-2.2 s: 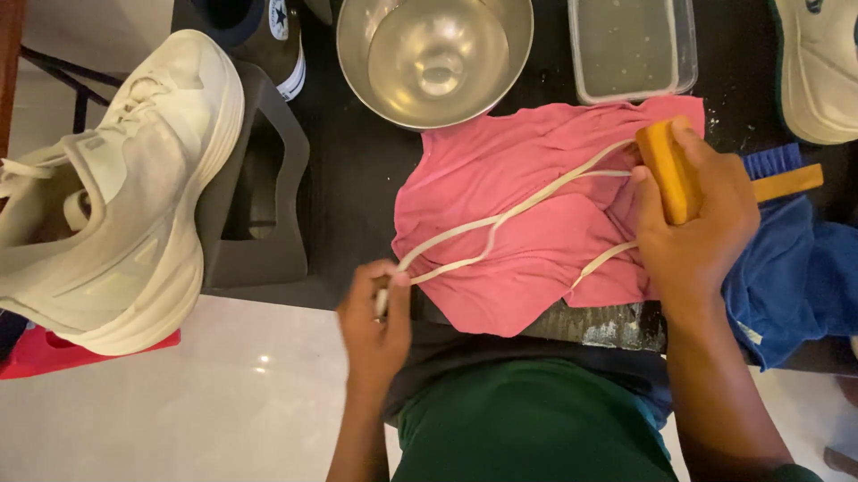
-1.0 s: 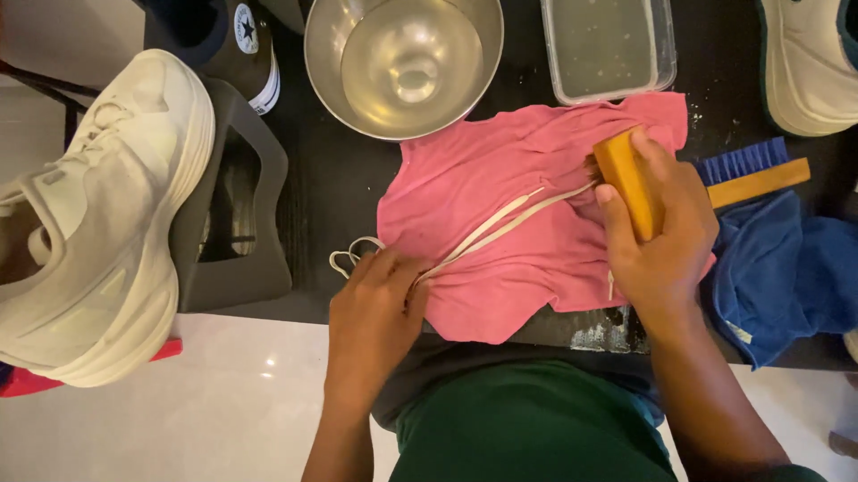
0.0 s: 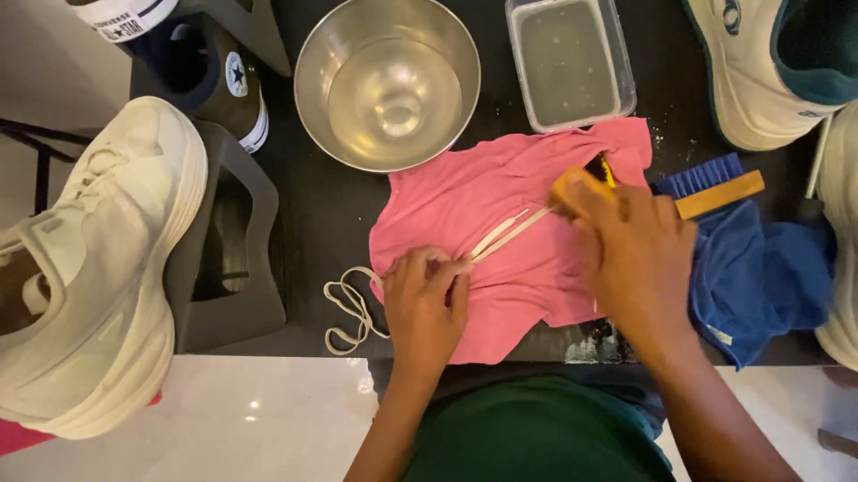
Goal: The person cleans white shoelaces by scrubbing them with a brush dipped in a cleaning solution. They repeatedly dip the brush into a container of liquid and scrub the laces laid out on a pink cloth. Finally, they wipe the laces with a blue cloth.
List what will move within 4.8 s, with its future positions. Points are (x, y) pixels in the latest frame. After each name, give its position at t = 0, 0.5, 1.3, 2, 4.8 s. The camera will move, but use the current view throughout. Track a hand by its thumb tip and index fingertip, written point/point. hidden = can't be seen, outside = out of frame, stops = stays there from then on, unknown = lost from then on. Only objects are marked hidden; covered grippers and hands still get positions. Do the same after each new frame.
wooden brush with brown bristles: (585, 199) (518, 111) (377, 103) (610, 3) hidden
white shoelace: (480, 252) (491, 248) (491, 248) (491, 248) (510, 244)
left hand: (466, 264)/(467, 269) (440, 233)/(415, 191) (419, 209)/(410, 160) (463, 208)/(475, 181) (536, 249)/(529, 259)
right hand: (580, 225)/(578, 182) (504, 143)/(519, 49) (378, 132)/(375, 88) (592, 12)/outside unknown

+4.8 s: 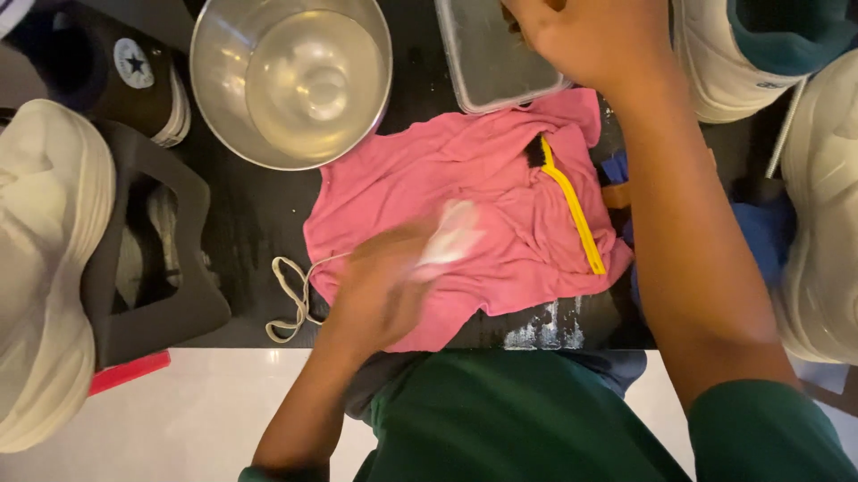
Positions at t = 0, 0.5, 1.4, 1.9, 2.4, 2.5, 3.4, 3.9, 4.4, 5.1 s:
wooden brush with brown bristles: hidden hidden (463, 223) (494, 207) (485, 203) (526, 178) (505, 186) (513, 193) (524, 185) (457, 231)
white shoelace: (445, 241) (394, 282) (454, 261) (455, 243) (446, 241) (452, 236) (453, 242) (451, 247) (450, 248) (444, 257)
left hand: (437, 269)/(434, 276) (514, 252)/(493, 193) (398, 291)/(400, 297) (400, 296)/(403, 299) (403, 301)/(404, 305) (405, 301)/(404, 304) (404, 305)/(406, 304) (403, 300)/(403, 303) (406, 295)/(400, 307) (393, 289)/(392, 297)

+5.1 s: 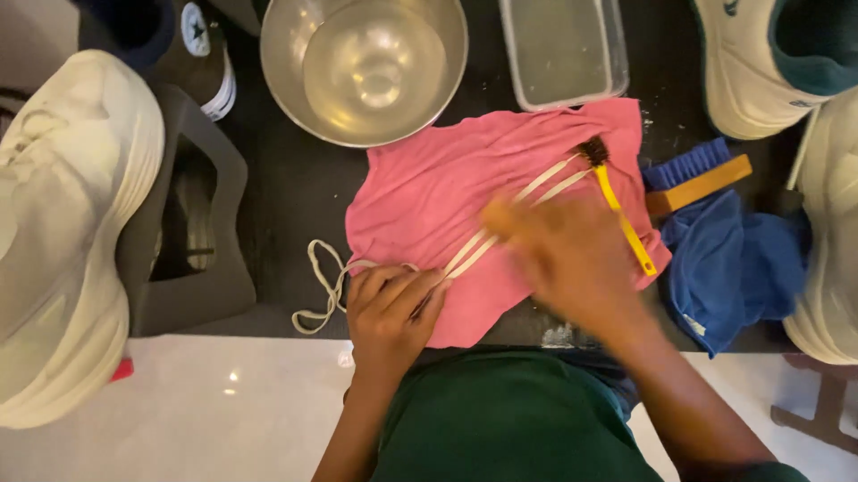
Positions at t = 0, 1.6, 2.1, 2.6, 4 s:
wooden brush with brown bristles: (507, 220) (504, 230) (503, 249) (466, 295) (612, 219)
white shoelace: (461, 261) (468, 277) (446, 345) (361, 333) (489, 280)
left hand: (441, 274)/(441, 281) (464, 282)/(457, 279) (460, 358)/(451, 373) (230, 425)/(310, 425) (484, 277)/(482, 280)
right hand: (519, 238)/(501, 208) (507, 243)/(500, 212) (515, 264)/(500, 230) (488, 298)/(449, 314) (639, 223)/(568, 222)

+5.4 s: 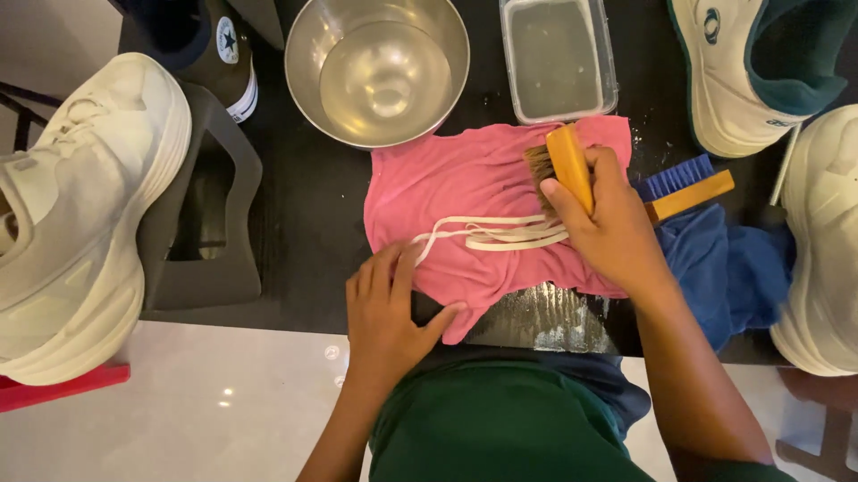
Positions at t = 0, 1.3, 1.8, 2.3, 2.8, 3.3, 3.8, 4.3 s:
wooden brush with brown bristles: (563, 171) (550, 152) (552, 178) (509, 213) (461, 244) (471, 226) (508, 199) (532, 182)
white shoelace: (493, 233) (474, 240) (479, 233) (459, 242) (441, 247) (443, 247) (453, 240) (466, 232)
left hand: (460, 300)/(422, 243) (451, 263)/(440, 251) (443, 262)/(441, 259) (440, 257)/(427, 238) (426, 262)/(428, 255) stops
right hand: (548, 184)/(573, 169) (532, 179)/(565, 132) (529, 213)/(539, 182) (504, 235)/(509, 205) (476, 253)/(473, 223) (475, 250)/(467, 221) (501, 232)/(500, 203) (524, 207)/(520, 180)

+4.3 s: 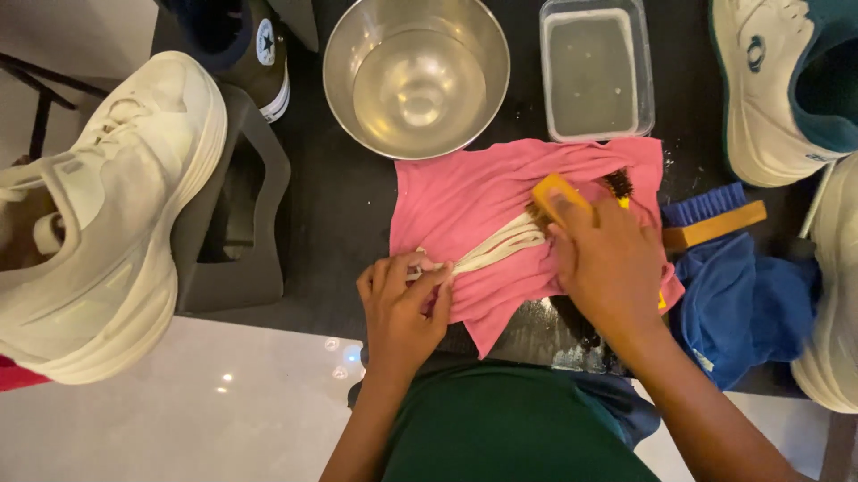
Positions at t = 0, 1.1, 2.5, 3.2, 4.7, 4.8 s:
wooden brush with brown bristles: (563, 204) (480, 272) (434, 238) (365, 222) stops
white shoelace: (492, 248) (498, 238) (489, 238) (443, 308) outside (851, 365)
blue cloth: (740, 308) (740, 308) (740, 308) (740, 308) (827, 355) (800, 359)
left hand: (450, 280)/(452, 272) (445, 279)/(448, 274) (477, 290)/(461, 273) (454, 331)/(442, 330) (794, 321)/outside (771, 323)/(823, 329)
right hand: (551, 227)/(549, 199) (490, 287)/(486, 272) (450, 249)/(432, 239) (413, 243)/(399, 231) outside outside

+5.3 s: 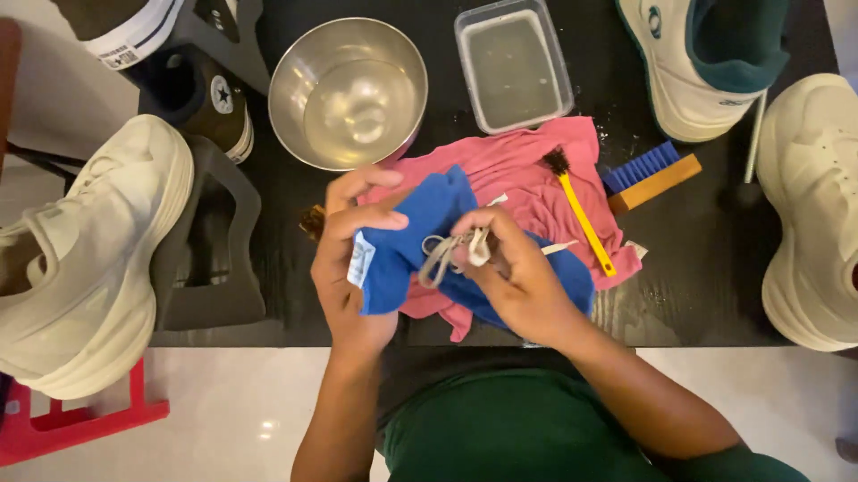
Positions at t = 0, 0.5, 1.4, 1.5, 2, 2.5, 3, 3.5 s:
white shoelace: (459, 250) (452, 253) (440, 259) (443, 272) hidden hidden hidden hidden
blue cloth: (436, 241) (484, 267) (468, 265) (462, 262) (483, 285) (487, 297) (438, 275) (494, 293)
left hand: (389, 246)/(414, 230) (480, 259)/(463, 223) (400, 245)/(389, 273) (400, 258)/(409, 263) (492, 327)/(451, 237) (528, 346)/(502, 261) (450, 267)/(438, 267) (509, 322)/(465, 248)
right hand: (467, 248)/(460, 240) (507, 269)/(482, 251) (557, 285)/(558, 289) (542, 296)/(550, 298) (501, 272)/(508, 249) (497, 285)/(475, 295) (496, 305)/(493, 246) (459, 310)/(469, 249)

